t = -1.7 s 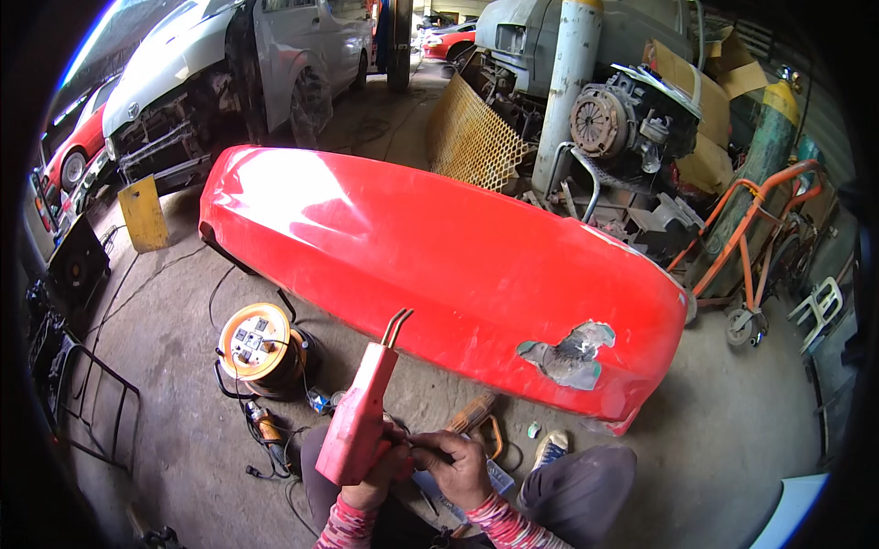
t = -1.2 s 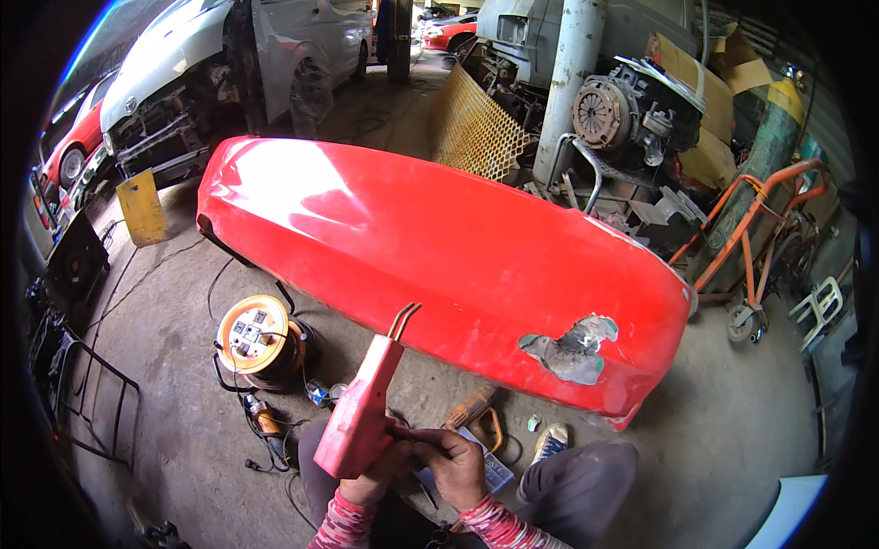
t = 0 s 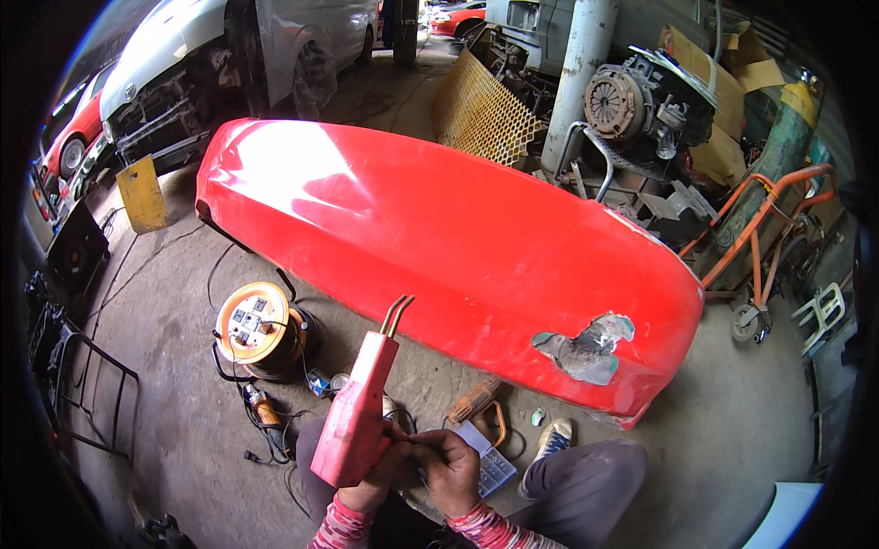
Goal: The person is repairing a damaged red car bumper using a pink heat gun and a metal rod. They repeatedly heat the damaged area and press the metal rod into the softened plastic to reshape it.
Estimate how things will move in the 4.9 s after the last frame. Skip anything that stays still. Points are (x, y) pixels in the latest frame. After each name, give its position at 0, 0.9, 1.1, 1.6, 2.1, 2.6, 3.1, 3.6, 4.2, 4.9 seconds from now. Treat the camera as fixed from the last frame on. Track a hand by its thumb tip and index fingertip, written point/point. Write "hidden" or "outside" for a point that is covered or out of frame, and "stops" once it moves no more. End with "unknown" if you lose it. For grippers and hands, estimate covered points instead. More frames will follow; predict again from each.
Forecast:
pink heat gun with two metal prongs: (354, 409) (353, 414) (347, 415) (362, 415) (362, 419) (366, 418) (363, 410) (368, 417) (378, 416) (387, 423)
left hand: (407, 448)/(395, 432) (409, 452)/(398, 429) (403, 448)/(389, 420) (414, 458)/(398, 426) (408, 459)/(397, 431) (399, 475)/(397, 441) (400, 465)/(388, 424) (408, 468)/(399, 429) (425, 481)/(409, 431) (429, 477)/(420, 439)
right hand: (414, 446)/(413, 439) (417, 450)/(417, 436) (424, 447)/(424, 434) (427, 455)/(427, 444) (417, 456)/(419, 450) (412, 465)/(415, 461) (420, 473)/(420, 458) (427, 480)/(426, 463) (435, 478)/(434, 464) (445, 472)/(442, 454)

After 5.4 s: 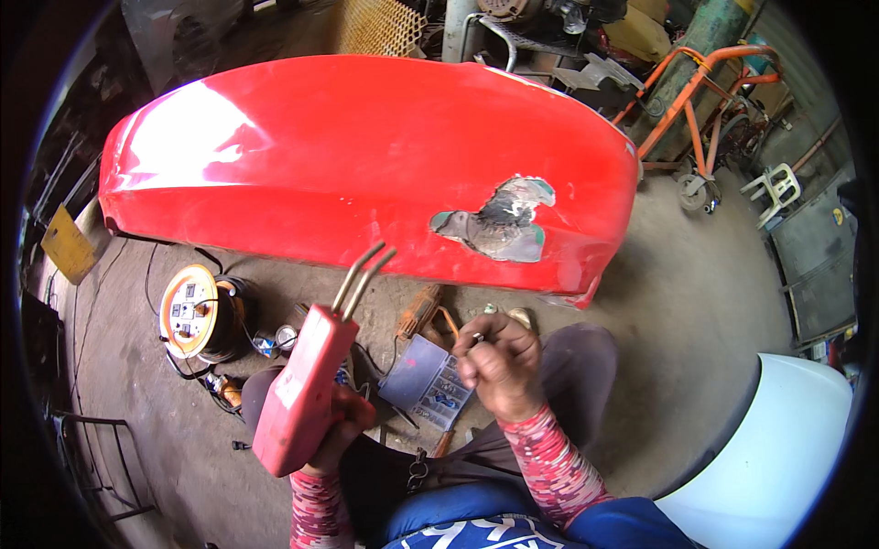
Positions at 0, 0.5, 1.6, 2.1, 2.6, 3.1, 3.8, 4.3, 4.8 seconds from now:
pink heat gun with two metal prongs: (304, 391) (357, 421) (359, 432) (358, 426) (360, 422) (352, 417) (361, 405) (364, 405) (391, 397)
small metal wire staple: (479, 339) (531, 328) (532, 350) (533, 351) (533, 349) (522, 348) (515, 338) (512, 323) (525, 307)
left hand: (362, 427)/(348, 396) (384, 439)/(380, 418) (377, 432)/(375, 420) (382, 437)/(379, 419) (386, 444)/(381, 428) (380, 447)/(377, 418) (382, 448)/(377, 393) (388, 446)/(388, 409) (413, 456)/(410, 403)
right hand: (472, 348)/(465, 332) (540, 343)/(525, 313) (535, 365)/(517, 336) (537, 365)/(519, 341) (539, 361)/(519, 338) (531, 356)/(514, 336) (529, 335)/(511, 324) (527, 321)/(514, 312) (536, 305)/(527, 298)

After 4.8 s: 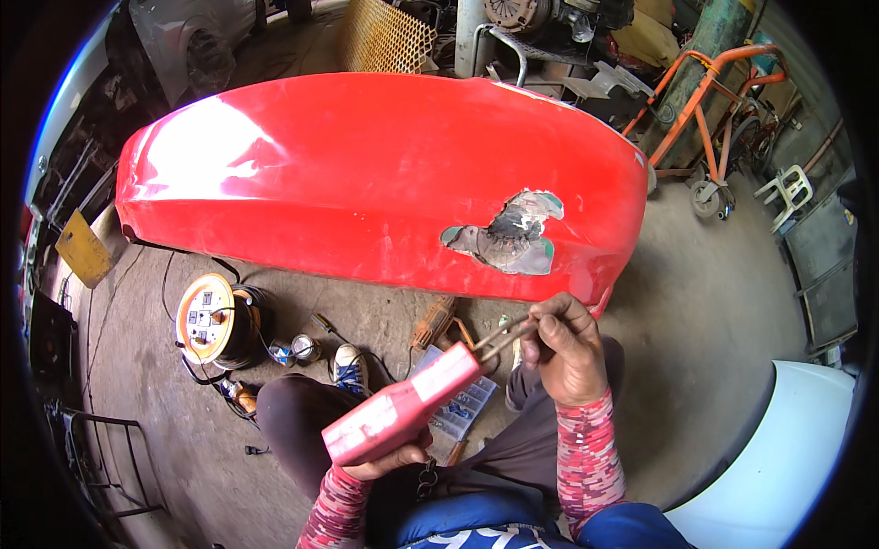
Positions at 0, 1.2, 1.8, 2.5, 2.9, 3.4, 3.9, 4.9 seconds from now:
pink heat gun with two metal prongs: (402, 406) (433, 405) (540, 386) (532, 374) (552, 367) (547, 370) (543, 370) (526, 399)
left hand: (421, 463)/(421, 412) (418, 441)/(412, 420) (478, 422)/(475, 399) (493, 420)/(478, 399) (514, 411)/(496, 387) (511, 413)/(492, 395) (510, 417)/(490, 401) (449, 458)/(460, 423)
right hand: (544, 317)/(535, 311) (543, 417)/(530, 401) (638, 366)/(635, 367) (641, 321)/(640, 322) (637, 323)/(640, 326) (639, 319)/(641, 324) (637, 323)/(637, 325) (690, 354)/(690, 348)

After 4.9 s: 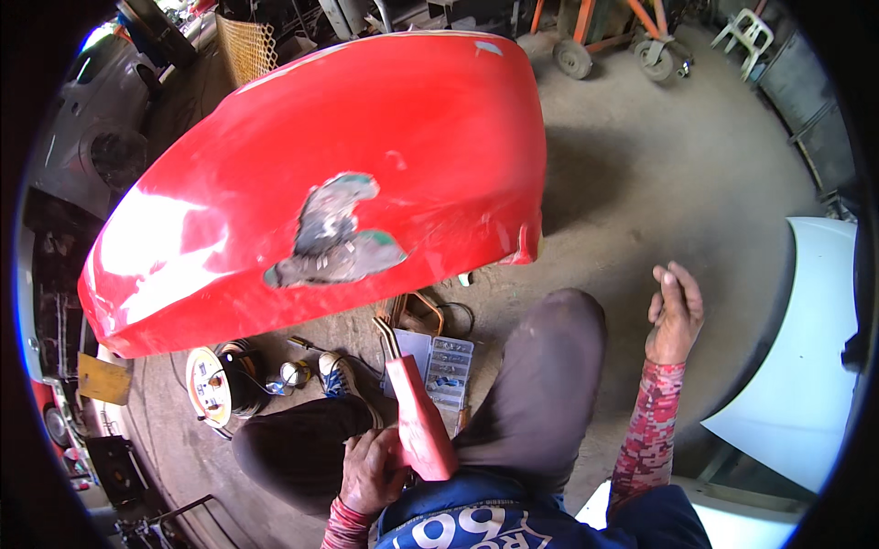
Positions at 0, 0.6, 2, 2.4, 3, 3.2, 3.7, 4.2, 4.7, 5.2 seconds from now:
pink heat gun with two metal prongs: (419, 419) (527, 440) (525, 426) stops
small metal wire staple: hidden hidden hidden hidden hidden hidden hidden (386, 399) (367, 404) (362, 402)
left hand: (407, 462)/(401, 430) (473, 466)/(485, 441) (386, 428)/(373, 420) (391, 426)/(378, 420) (400, 423)/(387, 420) (404, 418)/(394, 415) (408, 421)/(397, 414) (375, 411)/(374, 405) (362, 406)/(370, 414) (361, 407)/(368, 415)
right hand: (670, 275)/(670, 263) (354, 452)/(348, 442) (385, 414)/(391, 413) (391, 410)/(398, 413) (400, 405)/(407, 410) (398, 401)/(406, 408) (399, 400)/(409, 408) (386, 396)/(393, 405) (369, 402)/(374, 404) (369, 403)/(368, 400)

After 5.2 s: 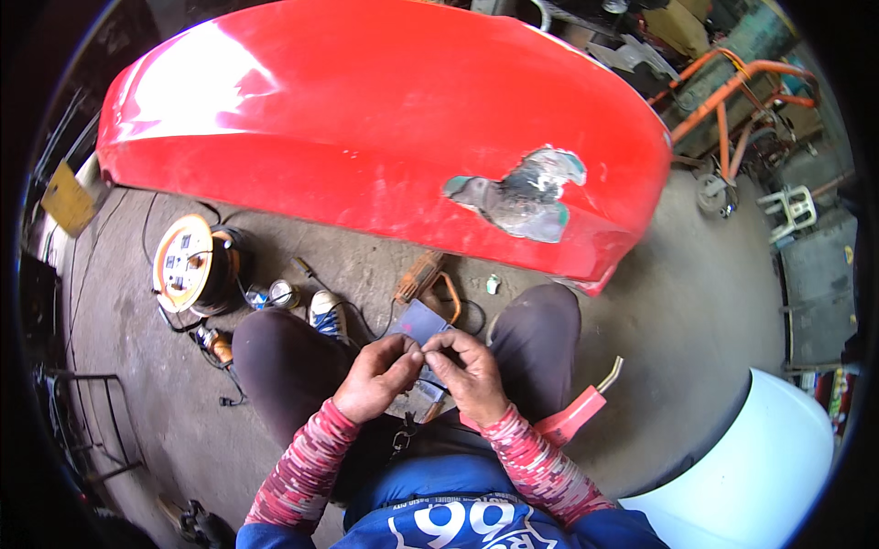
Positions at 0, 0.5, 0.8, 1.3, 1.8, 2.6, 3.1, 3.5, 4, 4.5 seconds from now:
pink heat gun with two metal prongs: (570, 419) (570, 419) (570, 419) (570, 419) (570, 419) (584, 410) (322, 359) (388, 364) (394, 355) (374, 350)
small metal wire staple: (420, 351) (419, 362) hidden hidden hidden hidden hidden hidden hidden (431, 410)
left hand: (420, 356)/(418, 367) (419, 364)/(419, 375) (415, 369)/(418, 383) (436, 365)/(430, 351) (465, 420)/(479, 392) (505, 438)/(507, 414) (399, 438)/(393, 399) (436, 415)/(415, 360) (423, 399)/(425, 365) (424, 410)/(415, 376)
right hand: (430, 354)/(427, 351) (426, 363)/(427, 358) (428, 366)/(425, 363) (454, 339)/(455, 340) (472, 337)/(476, 335) (682, 530)/(675, 525) (492, 381)/(491, 375) (454, 409)/(456, 402) (451, 403)/(455, 397) (445, 411)/(439, 395)

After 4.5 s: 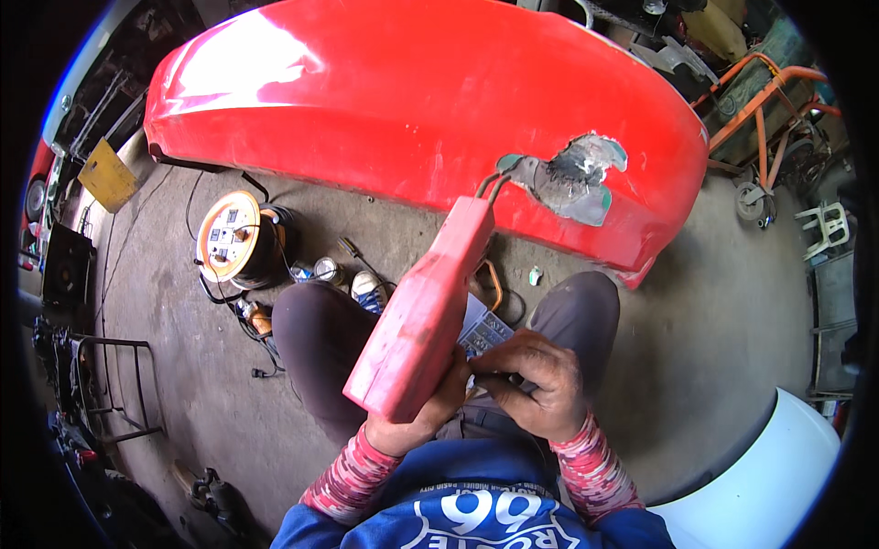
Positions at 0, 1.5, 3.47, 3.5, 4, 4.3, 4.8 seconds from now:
pink heat gun with two metal prongs: (422, 313) (411, 410) (412, 412) (413, 413) (409, 401) (417, 397) (424, 388)
small metal wire staple: (471, 376) (613, 367) (603, 380) (603, 380) (598, 362) (601, 347) (599, 309)
left hand: (463, 378)/(458, 343) (429, 434)/(406, 399) (425, 432)/(415, 406) (425, 436)/(413, 406) (421, 426)/(418, 397) (429, 418)/(426, 397) (449, 418)/(447, 381)
right hand: (484, 379)/(481, 360) (608, 371)/(622, 340) (598, 395)/(605, 366) (598, 395)/(604, 366) (606, 361)/(596, 344) (615, 341)/(600, 333) (625, 299)/(605, 291)

